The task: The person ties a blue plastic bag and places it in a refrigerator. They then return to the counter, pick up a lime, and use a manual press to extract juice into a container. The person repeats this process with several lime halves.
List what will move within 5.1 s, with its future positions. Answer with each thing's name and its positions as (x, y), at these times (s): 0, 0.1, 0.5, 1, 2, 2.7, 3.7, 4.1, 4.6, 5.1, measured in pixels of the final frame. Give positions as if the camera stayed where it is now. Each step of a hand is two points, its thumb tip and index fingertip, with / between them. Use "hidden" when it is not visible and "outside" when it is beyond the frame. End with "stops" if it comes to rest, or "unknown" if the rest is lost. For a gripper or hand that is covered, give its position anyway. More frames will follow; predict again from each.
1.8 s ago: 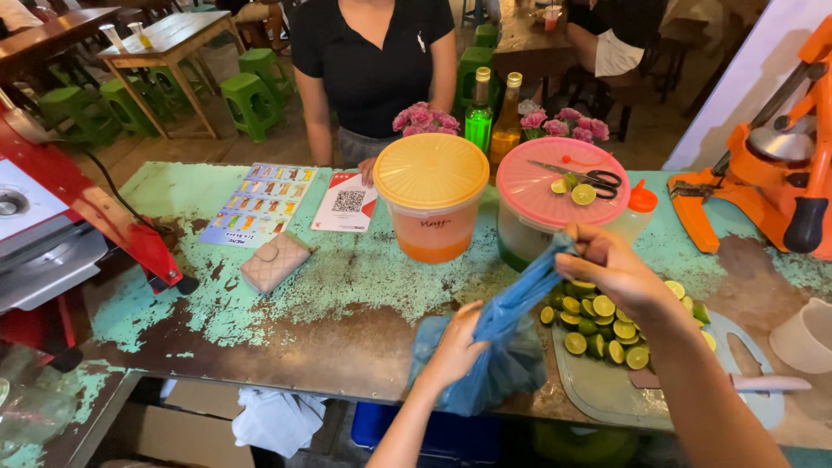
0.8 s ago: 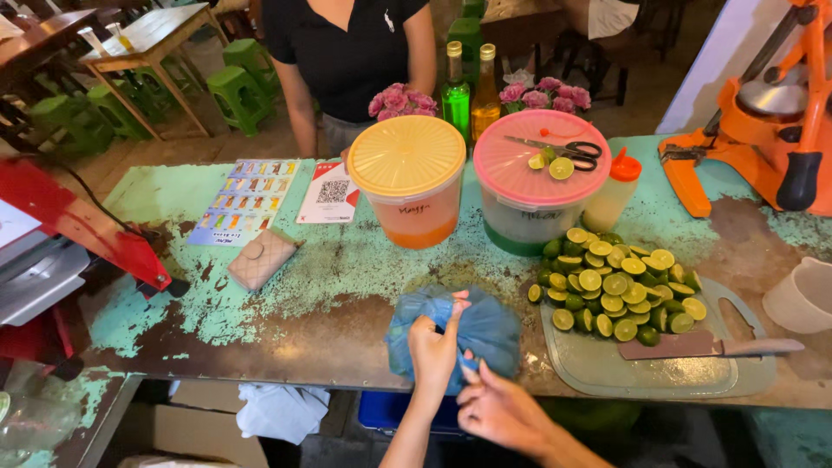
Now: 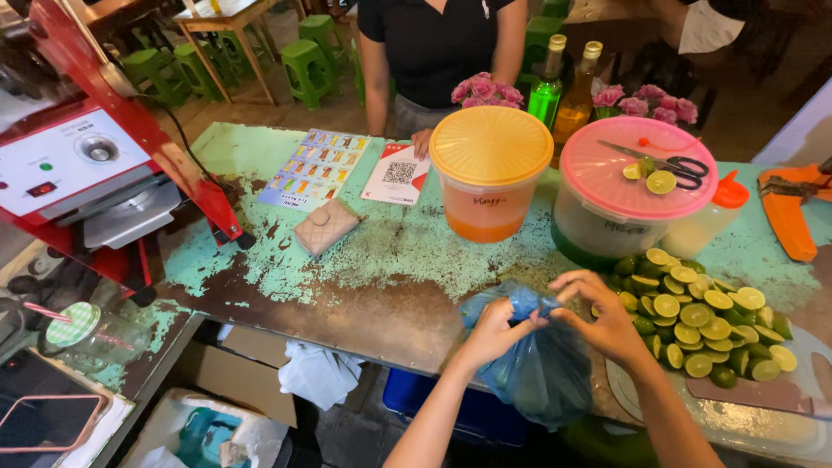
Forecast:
blue plastic bag of limes: (533, 358) (532, 361) (533, 370) (539, 369) (544, 361) (537, 352) (543, 367) (505, 429) outside outside
beige wallet: (326, 226) (326, 226) (326, 226) (326, 226) (326, 226) (326, 226) (326, 226) (326, 226) (340, 241) (240, 386)
left hand: (540, 321)/(539, 317) (544, 324)/(542, 320) (550, 342)/(556, 340) (554, 346)/(561, 344) (551, 341)/(543, 326) (540, 325)/(535, 312) (560, 335)/(536, 344) (482, 380)/(473, 373) outside outside
right hand: (556, 304)/(558, 296) (560, 294)/(555, 289) (563, 321)/(543, 301) (565, 328)/(550, 308) (558, 331)/(556, 319) (554, 339)/(555, 322) (539, 318)/(533, 314) (474, 370)/(467, 368) (306, 288)/(318, 240) (237, 414)/(215, 387)

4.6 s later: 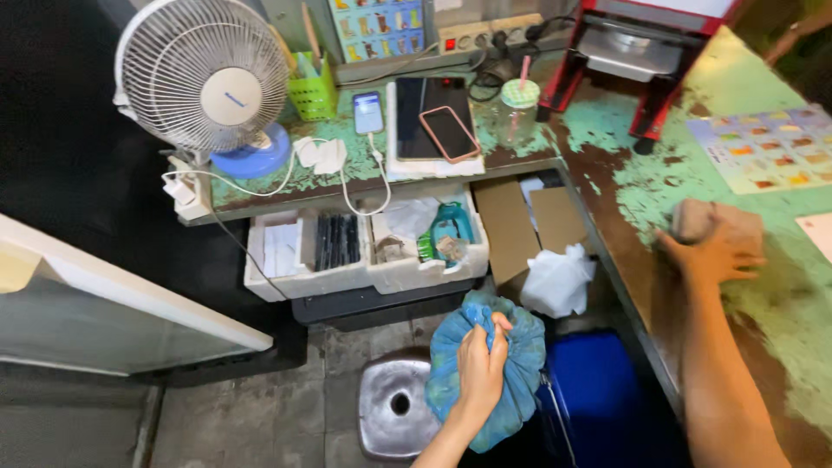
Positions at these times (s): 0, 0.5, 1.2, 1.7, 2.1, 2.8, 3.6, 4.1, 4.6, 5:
blue plastic bag of limes: (489, 371) (404, 270) (309, 317) outside outside outside outside outside outside outside
beige wallet: (719, 229) (530, 234) (337, 140) hidden hidden hidden hidden hidden hidden hidden
glass refrigerator door: (98, 312) (98, 312) (98, 312) (98, 312) (98, 312) outside outside stops
left hand: (500, 330)/(505, 329) (406, 241)/(411, 239) (284, 306)/(292, 301) outside outside outside outside outside outside outside
right hand: (656, 232)/(719, 210) (524, 250)/(535, 220) (334, 195)/(331, 183) outside outside outside outside outside outside outside

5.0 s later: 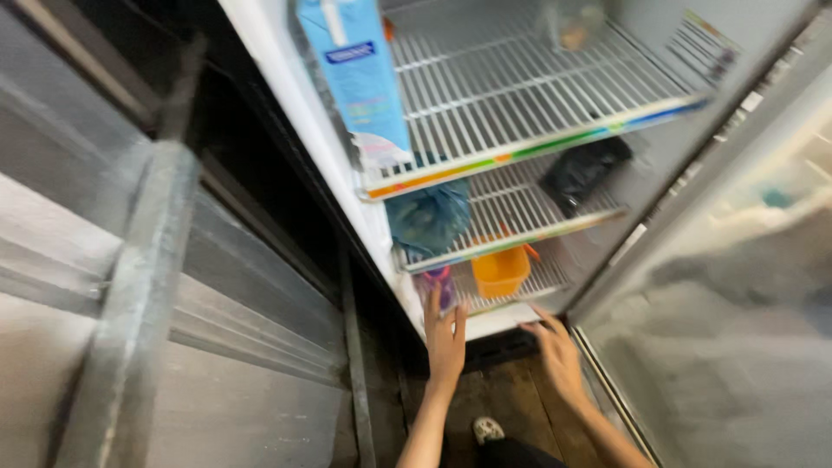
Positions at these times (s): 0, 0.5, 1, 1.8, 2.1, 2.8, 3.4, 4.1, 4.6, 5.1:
glass refrigerator door: (734, 299) outside outside (652, 289) hidden hidden hidden hidden hidden hidden
left hand: (462, 309)/(464, 303) outside outside outside outside outside outside outside outside outside
right hand: (542, 331)/(527, 326) outside outside outside outside outside outside unknown

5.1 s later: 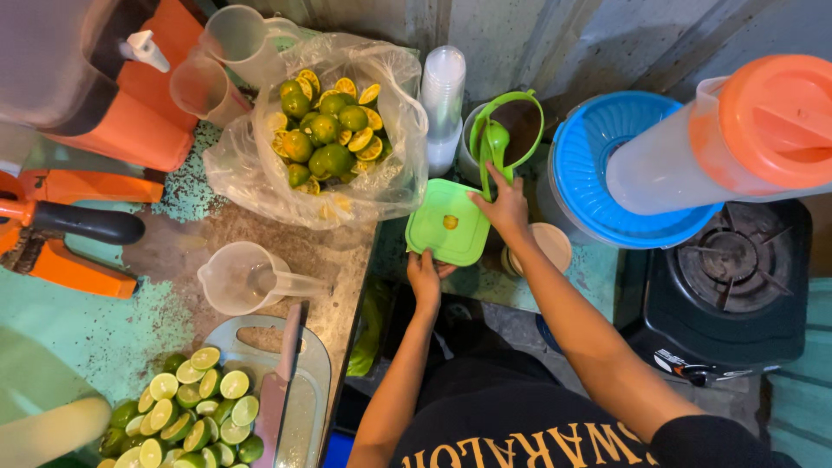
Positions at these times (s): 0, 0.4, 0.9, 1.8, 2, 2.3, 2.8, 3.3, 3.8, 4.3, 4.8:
green lidded plastic container: (449, 222) (430, 227) (409, 231) stops
green strainer: (507, 131) (507, 160) (493, 244) (436, 274) (438, 260) (449, 258) (309, 276) (201, 261) (477, 251) (481, 256) (487, 255)
green hand lime press: (494, 153) (510, 177) (505, 263) (488, 220) (495, 218) (459, 212) (387, 202) (331, 206) (567, 180) (494, 184) (468, 195)
clear plastic measuring jug: (243, 278) (243, 278) (243, 278) (243, 278) (243, 278) (243, 278) (243, 278) (285, 272) (507, 253) (491, 241) (488, 243)
left hand: (427, 249)/(428, 242) (413, 258)/(417, 255) (418, 270)/(423, 271) (402, 295)/(412, 281) (403, 287)/(414, 271) (403, 288)/(413, 271) (270, 335)/(285, 311) (186, 319)/(198, 297) (440, 281)/(444, 268) (477, 289)/(486, 281) (481, 284)/(488, 275)
right hand: (470, 196)/(490, 160) (508, 229)/(517, 192) (534, 315)/(522, 279) (504, 261)/(490, 228) (511, 264)/(497, 233) (531, 273)/(530, 244) (366, 279)/(361, 258) (300, 266)/(308, 247) (514, 238)/(530, 223) (487, 220)/(487, 207) (482, 211)/(484, 202)

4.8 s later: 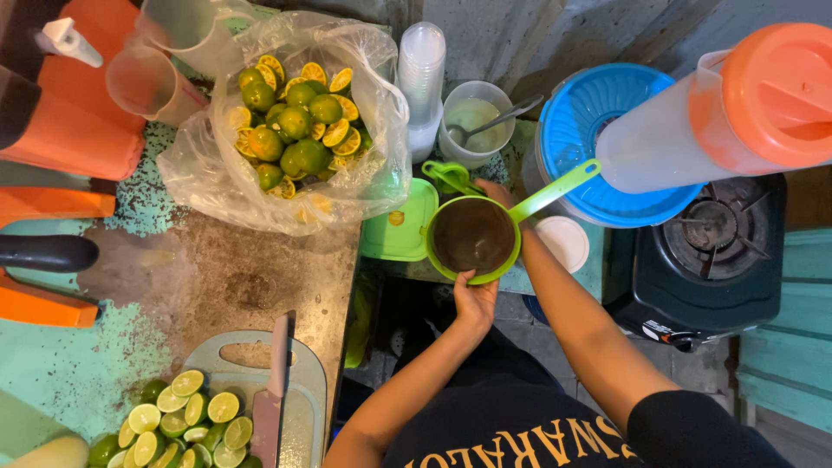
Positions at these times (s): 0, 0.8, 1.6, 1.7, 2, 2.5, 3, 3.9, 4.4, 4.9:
green strainer: (474, 239) (460, 237) (476, 235) (478, 240) (476, 232) (479, 226) stops
green hand lime press: (451, 178) (533, 210) (500, 164) (498, 164) (499, 161) (508, 159) (512, 175) (498, 226) stops
clear plastic measuring jug: (476, 227) (486, 241) (476, 249) (476, 249) (476, 249) (476, 249) (476, 249) hidden hidden hidden
pink kitchen knife: (273, 394) (273, 394) (273, 394) (273, 394) (273, 394) (273, 394) (273, 394) (273, 394) (273, 394) (288, 401)
left hand: (471, 270)/(477, 259) (467, 272)/(473, 259) (433, 254)/(448, 243) (439, 251)/(448, 242) (455, 243)/(456, 239) (456, 241)/(453, 242) (459, 239)/(454, 234) (464, 255)/(443, 247) (335, 358)/(357, 336) outside
right hand: (467, 194)/(468, 184) (521, 247)/(514, 233) (490, 219)/(488, 203) (491, 220)/(493, 197) (490, 211)/(514, 191) (496, 195)/(520, 191) (508, 208)/(523, 196) (517, 254)/(512, 221) (367, 306)/(351, 298) (309, 338)/(289, 335)

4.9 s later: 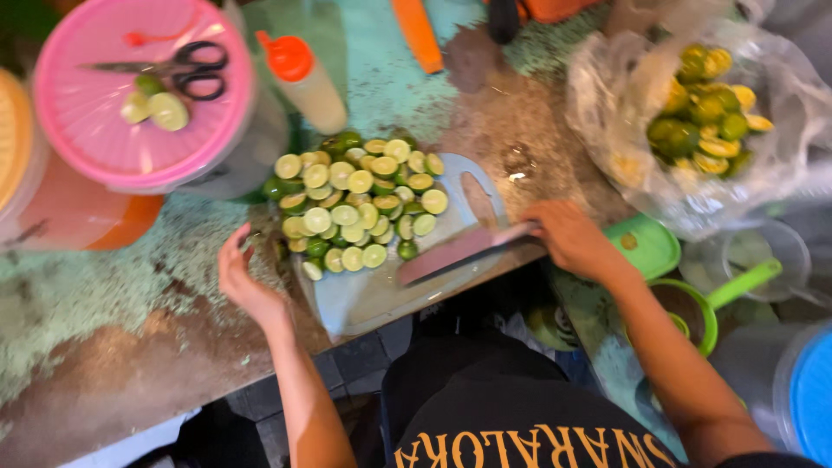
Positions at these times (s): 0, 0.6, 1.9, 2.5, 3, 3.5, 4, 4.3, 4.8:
pink kitchen knife: (468, 250) (408, 118) (390, 145) (404, 144) (457, 122) (520, 95) (486, 92) (476, 82) (451, 82)
pale blue cutting board: (397, 247) (397, 247) (397, 247) (409, 251) (440, 233) (501, 205) (501, 197) stops
pile of lime halves: (358, 204) (358, 204) (371, 206) (371, 208) (405, 192) (470, 163) stops
left hand: (232, 252)/(246, 229) (253, 210)/(261, 195) (276, 214)/(276, 204) (303, 230)/(291, 213) (346, 212)/(333, 192) (412, 174)/(403, 157) (314, 190)/(315, 172) (310, 172)/(301, 156) (342, 157)/(333, 141)
right hand: (533, 234)/(526, 217) (454, 112)/(450, 105) (428, 136)/(419, 129) (457, 172)/(454, 158) (504, 152)/(504, 136) (570, 121)/(574, 110) (547, 102)/(541, 99) (535, 88)/(530, 88) (499, 68)/(495, 69)

